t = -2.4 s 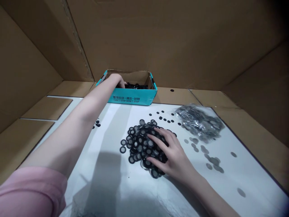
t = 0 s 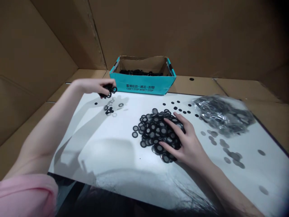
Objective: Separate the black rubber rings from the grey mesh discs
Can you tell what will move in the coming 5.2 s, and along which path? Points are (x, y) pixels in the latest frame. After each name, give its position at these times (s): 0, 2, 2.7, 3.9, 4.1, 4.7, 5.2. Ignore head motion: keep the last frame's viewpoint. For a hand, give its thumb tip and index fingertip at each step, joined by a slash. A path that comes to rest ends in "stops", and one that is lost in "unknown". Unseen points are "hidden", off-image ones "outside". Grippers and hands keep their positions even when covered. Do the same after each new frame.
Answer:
handful of black rubber rings: (108, 91) (109, 106) stops
black rubber ring: hidden (76, 107) (135, 134) (158, 138) (159, 137) (160, 141) (160, 145)
grey mesh disc: hidden hidden (223, 144) (161, 138) (160, 137) (160, 141) (160, 144)
left hand: (110, 94)/(114, 90) (85, 114)/(86, 109) (129, 134)/(131, 133) (156, 142)/(154, 142) (158, 141)/(157, 141) (164, 147)/(157, 144) (162, 149)/(154, 146)
right hand: (163, 140)/(165, 120) (186, 136)/(193, 115) (225, 147)/(226, 146) (161, 136)/(163, 132) (161, 136)/(161, 139) (162, 141)/(162, 150) (162, 144)/(163, 153)

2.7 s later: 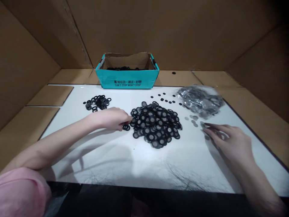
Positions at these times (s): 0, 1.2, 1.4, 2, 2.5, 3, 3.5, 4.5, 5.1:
black rubber ring: (126, 127) (147, 125) (148, 124) (149, 128) (148, 130) (150, 128) (150, 129) (144, 133) (145, 129)
grey mesh disc: (203, 125) (149, 125) (149, 123) (149, 127) (149, 130) (150, 128) (150, 129) (144, 133) (145, 130)
left hand: (121, 128)/(123, 127) (145, 128)/(143, 129) (147, 127)/(146, 128) (152, 131)/(146, 130) (151, 133)/(144, 133) (151, 131)/(147, 130) (153, 134)/(144, 131) (143, 138)/(139, 138) (145, 135)/(141, 134)
right hand: (204, 128)/(205, 127) (149, 123)/(151, 119) (150, 123)/(150, 126) (150, 128)/(151, 135) (150, 130)/(152, 137) (150, 129)/(151, 134) (152, 131)/(152, 136) (147, 134)/(148, 140) (149, 131)/(149, 136)

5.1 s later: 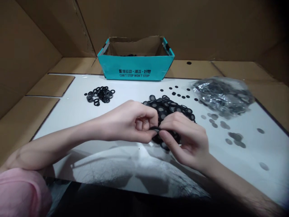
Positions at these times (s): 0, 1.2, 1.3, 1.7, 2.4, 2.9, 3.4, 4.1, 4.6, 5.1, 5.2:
black rubber ring: (155, 128) (160, 124) (161, 122) (160, 124) (166, 130) hidden hidden hidden hidden hidden hidden
grey mesh disc: (156, 129) (160, 125) (161, 123) (161, 125) (166, 130) hidden hidden hidden hidden hidden hidden
black rubber ring: hidden hidden hidden hidden hidden hidden hidden hidden hidden (118, 87) (129, 96)
grey mesh disc: hidden hidden hidden hidden hidden hidden hidden hidden (222, 119) (227, 115) (215, 113)
left hand: (155, 136)/(150, 134) (163, 129)/(157, 128) (162, 128)/(157, 127) (162, 131)/(158, 129) (165, 138)/(164, 132) (155, 121)/(155, 105) (105, 96)/(100, 92) (105, 87)/(102, 88) (106, 84)/(104, 85) (118, 90)/(117, 90) (128, 99)/(127, 98)
right hand: (160, 131)/(160, 137) (163, 127)/(164, 134) (163, 126)/(163, 133) (165, 125)/(164, 133) (163, 128)/(159, 134) (163, 122)/(161, 116) (186, 111)/(180, 98) (220, 125)/(221, 122) (224, 123)/(228, 118) (222, 119)/(231, 109) (209, 118)/(219, 106)

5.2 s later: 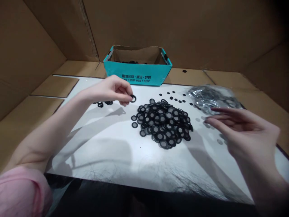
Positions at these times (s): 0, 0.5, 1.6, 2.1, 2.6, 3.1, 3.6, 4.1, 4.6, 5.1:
black rubber ring: (133, 98) (155, 128) (156, 126) (160, 127) (161, 128) (158, 130) (158, 126) (156, 125) (153, 129) (154, 128)
grey mesh disc: (207, 115) (158, 125) (157, 126) (160, 127) (161, 128) (158, 131) (158, 127) (157, 126) (153, 130) (154, 129)
left hand: (132, 101)/(130, 100) (155, 137)/(153, 130) (159, 131)/(152, 129) (162, 128)/(154, 130) (161, 132)/(154, 131) (159, 133)/(148, 135) (162, 130)/(155, 131) (159, 131)/(154, 132) (153, 135)/(148, 133) (153, 134)/(150, 131)
right hand: (202, 119)/(210, 110) (154, 126)/(161, 117) (159, 126)/(160, 137) (160, 126)/(161, 138) (161, 129)/(162, 139) (159, 131)/(161, 141) (159, 129)/(163, 139) (158, 129)/(160, 138) (156, 131)/(156, 138) (157, 129)/(158, 138)

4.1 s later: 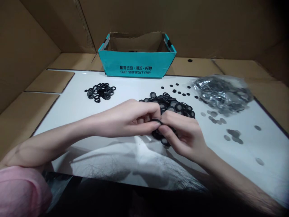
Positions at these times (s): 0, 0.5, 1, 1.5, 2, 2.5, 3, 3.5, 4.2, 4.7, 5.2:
black rubber ring: (157, 122) (152, 126) (154, 125) (158, 123) (156, 124) (161, 120) (161, 125) (160, 120) (167, 124) (166, 126) (160, 125)
grey mesh disc: (157, 122) (153, 127) (154, 126) (158, 124) (156, 126) (161, 121) (161, 125) (160, 121) (167, 124) (165, 126) (160, 125)
left hand: (159, 129)/(154, 129) (153, 133)/(147, 131) (153, 132)/(149, 129) (161, 129)/(154, 127) (155, 128)/(149, 132) (162, 129)/(158, 124) (162, 132)/(159, 126) (160, 124)/(156, 126) (169, 132)/(164, 126) (164, 130)/(164, 128) (157, 123)/(157, 123)
right hand: (159, 126)/(161, 136) (156, 129)/(156, 136) (157, 126)/(159, 136) (161, 124)/(162, 134) (159, 128)/(159, 134) (164, 122)/(162, 132) (164, 120)/(162, 134) (163, 125)/(157, 128) (167, 122)/(167, 133) (161, 124)/(154, 125) (161, 127)/(157, 119)

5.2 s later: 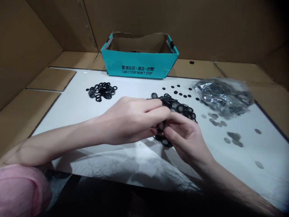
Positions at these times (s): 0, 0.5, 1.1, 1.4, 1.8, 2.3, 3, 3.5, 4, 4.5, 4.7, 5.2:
black rubber ring: hidden hidden hidden hidden hidden hidden (106, 79) (142, 112) (153, 119) (159, 119) (160, 122) (154, 127)
grey mesh disc: hidden hidden hidden hidden hidden hidden (222, 115) (157, 122) (156, 118) (160, 119) (161, 121) (155, 126)
left hand: (159, 124)/(158, 124) (166, 135)/(167, 125) (168, 134)/(166, 125) (135, 97)/(136, 84) (107, 89)/(104, 84) (102, 90)/(102, 86) (112, 84)/(107, 81) (143, 118)/(140, 112) (153, 128)/(153, 123) (162, 124)/(156, 124) (162, 127)/(155, 126) (157, 134)/(149, 131)
right hand: (162, 128)/(158, 120) (164, 131)/(160, 120) (165, 130)/(158, 123) (172, 116)/(167, 106) (185, 110)/(184, 97) (217, 120)/(220, 118) (222, 115)/(226, 116) (162, 119)/(164, 109) (158, 118)/(162, 115) (160, 121)/(158, 131) (162, 121)/(161, 133) (158, 126)/(158, 135)

